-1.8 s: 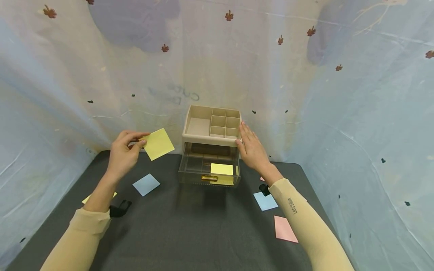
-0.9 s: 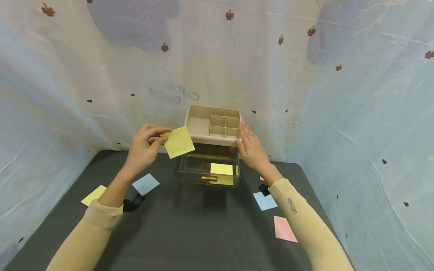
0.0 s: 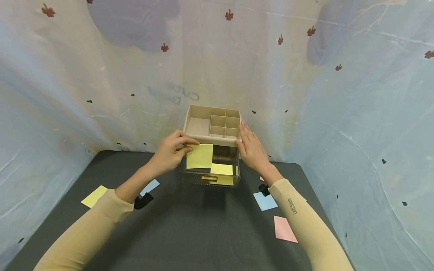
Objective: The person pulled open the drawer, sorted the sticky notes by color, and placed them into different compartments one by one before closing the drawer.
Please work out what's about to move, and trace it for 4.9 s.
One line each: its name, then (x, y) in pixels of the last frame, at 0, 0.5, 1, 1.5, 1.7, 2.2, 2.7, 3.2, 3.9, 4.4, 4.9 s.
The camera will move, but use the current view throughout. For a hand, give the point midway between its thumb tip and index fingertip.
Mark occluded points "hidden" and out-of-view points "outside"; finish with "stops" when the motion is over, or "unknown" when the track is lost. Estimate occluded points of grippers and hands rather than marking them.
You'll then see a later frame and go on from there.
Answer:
yellow sticky note pad: (200, 156) (201, 163) (201, 166) (200, 167) stops
left hand: (193, 148) (196, 156) (196, 160) (195, 164) (195, 163) (195, 162) (196, 163) (196, 164) (196, 166) (199, 161) (192, 157)

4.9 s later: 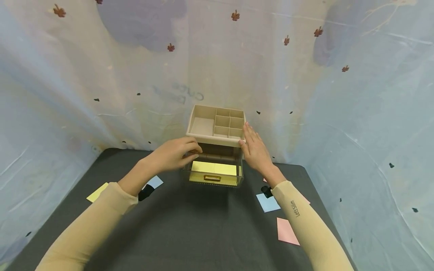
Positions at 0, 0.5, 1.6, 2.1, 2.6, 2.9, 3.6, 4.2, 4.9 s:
yellow sticky note pad: (98, 193) (98, 193) (98, 193) (98, 193) (98, 193) (98, 193) (108, 193) stops
left hand: (196, 157) (178, 150) (131, 163) (113, 173) (99, 181) (97, 185) (100, 191) (101, 190) (102, 187)

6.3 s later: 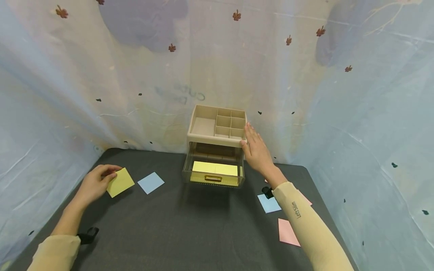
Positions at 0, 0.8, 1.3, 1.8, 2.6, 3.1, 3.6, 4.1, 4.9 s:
yellow sticky note pad: (120, 182) (138, 166) (151, 159) (161, 151) (185, 143) (203, 149) (214, 158) (218, 166) (217, 168)
left hand: (114, 171) (131, 154) (145, 146) (154, 139) (180, 132) (202, 137) (216, 149) (221, 159) (220, 163)

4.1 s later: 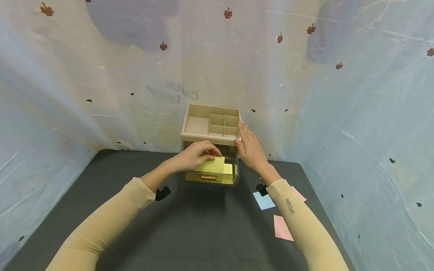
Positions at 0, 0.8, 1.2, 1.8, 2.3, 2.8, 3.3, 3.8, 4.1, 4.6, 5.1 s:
left hand: (215, 158) (214, 162) (214, 163) (213, 166) (214, 163) (214, 158) (207, 160) (202, 172) (200, 182) (200, 190) (201, 183)

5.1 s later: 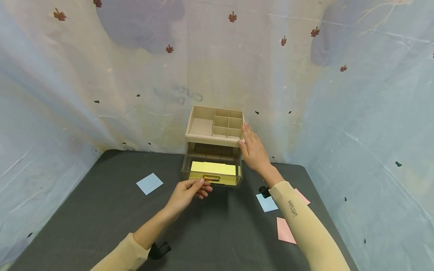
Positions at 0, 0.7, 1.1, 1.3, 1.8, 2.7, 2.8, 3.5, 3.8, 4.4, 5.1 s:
clear drawer with gold handle: (212, 171) (212, 171) (212, 169) (212, 169) (213, 165) (213, 158) (213, 157) (213, 153) stops
left hand: (205, 183) (206, 181) (206, 180) (207, 178) (207, 174) (209, 165) (209, 164) (209, 157) (209, 154) (209, 151) (207, 155)

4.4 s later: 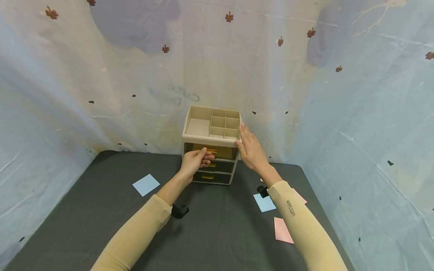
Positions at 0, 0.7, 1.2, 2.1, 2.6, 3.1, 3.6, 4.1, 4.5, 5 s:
clear drawer with gold handle: (213, 166) (213, 166) (213, 166) (211, 165) (211, 166) (211, 168) (211, 172) (209, 176) (209, 179) (209, 183)
left hand: (206, 152) (204, 156) (200, 167) (205, 166) (205, 167) (205, 170) (203, 175) (202, 181) (202, 187) (202, 193)

